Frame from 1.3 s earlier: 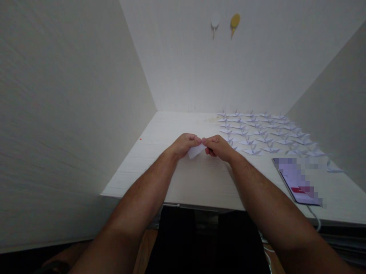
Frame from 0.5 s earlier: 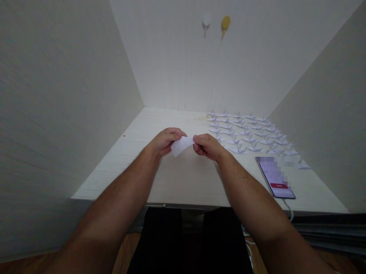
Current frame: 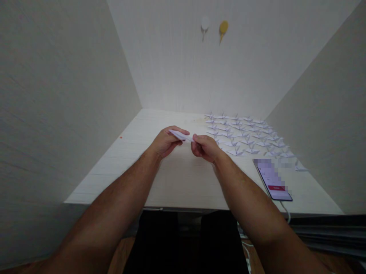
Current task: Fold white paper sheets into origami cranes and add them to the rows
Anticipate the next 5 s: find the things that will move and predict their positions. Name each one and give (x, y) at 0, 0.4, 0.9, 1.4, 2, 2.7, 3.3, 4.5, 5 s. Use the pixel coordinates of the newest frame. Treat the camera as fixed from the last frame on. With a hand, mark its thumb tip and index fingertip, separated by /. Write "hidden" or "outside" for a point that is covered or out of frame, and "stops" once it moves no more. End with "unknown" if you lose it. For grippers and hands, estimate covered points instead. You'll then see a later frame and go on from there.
white folded paper sheet: (181, 135) (190, 142) (189, 142) (184, 145) stops
left hand: (185, 135)/(184, 134) (187, 141)/(186, 141) (184, 140)/(184, 143) (183, 139)/(181, 141) (185, 138)/(183, 140) stops
right hand: (193, 133)/(192, 148) (193, 135)/(192, 141) (191, 139)/(188, 140) (190, 141)/(186, 139) (191, 143)/(187, 141) (190, 144)/(191, 147) stops

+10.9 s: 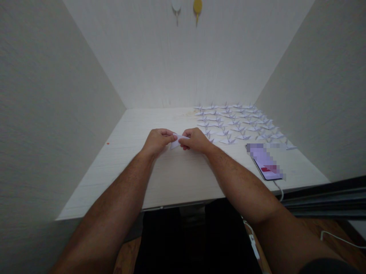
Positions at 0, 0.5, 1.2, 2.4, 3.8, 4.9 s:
white folded paper sheet: (177, 141) (177, 142) (175, 144) (179, 137) (178, 136) (178, 133)
left hand: (179, 138)/(176, 136) (179, 138)/(176, 138) (176, 137)/(174, 138) (179, 135)/(181, 133) (181, 140)/(181, 129) (181, 136)/(180, 128)
right hand: (181, 142)/(182, 143) (180, 142)/(182, 145) (178, 140)/(181, 146) (179, 134)/(180, 133) (180, 131)/(183, 135) (179, 132)/(180, 133)

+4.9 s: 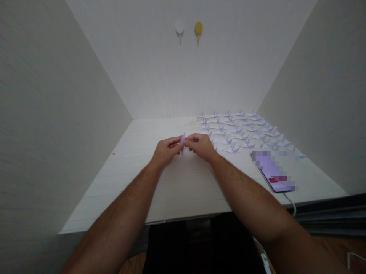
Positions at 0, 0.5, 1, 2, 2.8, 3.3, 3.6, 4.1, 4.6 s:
left hand: (185, 146)/(184, 137) (184, 145)/(184, 138) (185, 145)/(184, 138) (186, 147)/(183, 138) (183, 145)/(182, 138) (180, 143)/(177, 139) (181, 143)/(178, 140) stops

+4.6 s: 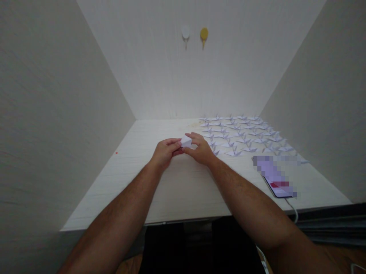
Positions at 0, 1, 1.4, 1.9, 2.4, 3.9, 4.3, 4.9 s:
right hand: (183, 149)/(183, 144) (188, 140)/(188, 140) (188, 140)/(189, 140) (189, 139)/(191, 139) (188, 140)/(190, 141) (186, 142)/(186, 142) stops

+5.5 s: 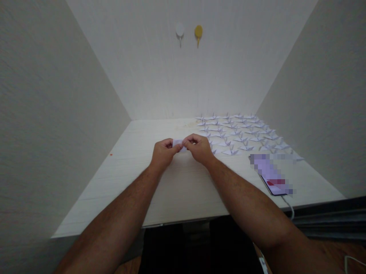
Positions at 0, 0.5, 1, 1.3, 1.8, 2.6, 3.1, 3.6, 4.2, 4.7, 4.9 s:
white folded paper sheet: (179, 145) (184, 142) (183, 144) (182, 143) (180, 146) (180, 156) (178, 143) (179, 144) (179, 146) stops
left hand: (183, 145)/(180, 147) (182, 143)/(178, 147) (180, 143)/(178, 144) (179, 142)/(177, 144) (178, 141)/(176, 143) (183, 155)/(181, 153) (178, 143)/(174, 142) (179, 144)/(176, 143) (183, 146)/(179, 148) (184, 147)/(179, 149) (186, 149)/(180, 150)
right hand: (184, 141)/(184, 144) (187, 137)/(189, 140) (186, 139)/(189, 142) (186, 139)/(188, 143) (184, 142)/(187, 146) (182, 151)/(185, 153) (179, 151)/(183, 149) (183, 145)/(185, 148) (183, 145)/(185, 148) (182, 142)/(185, 146) (183, 141)/(186, 146)

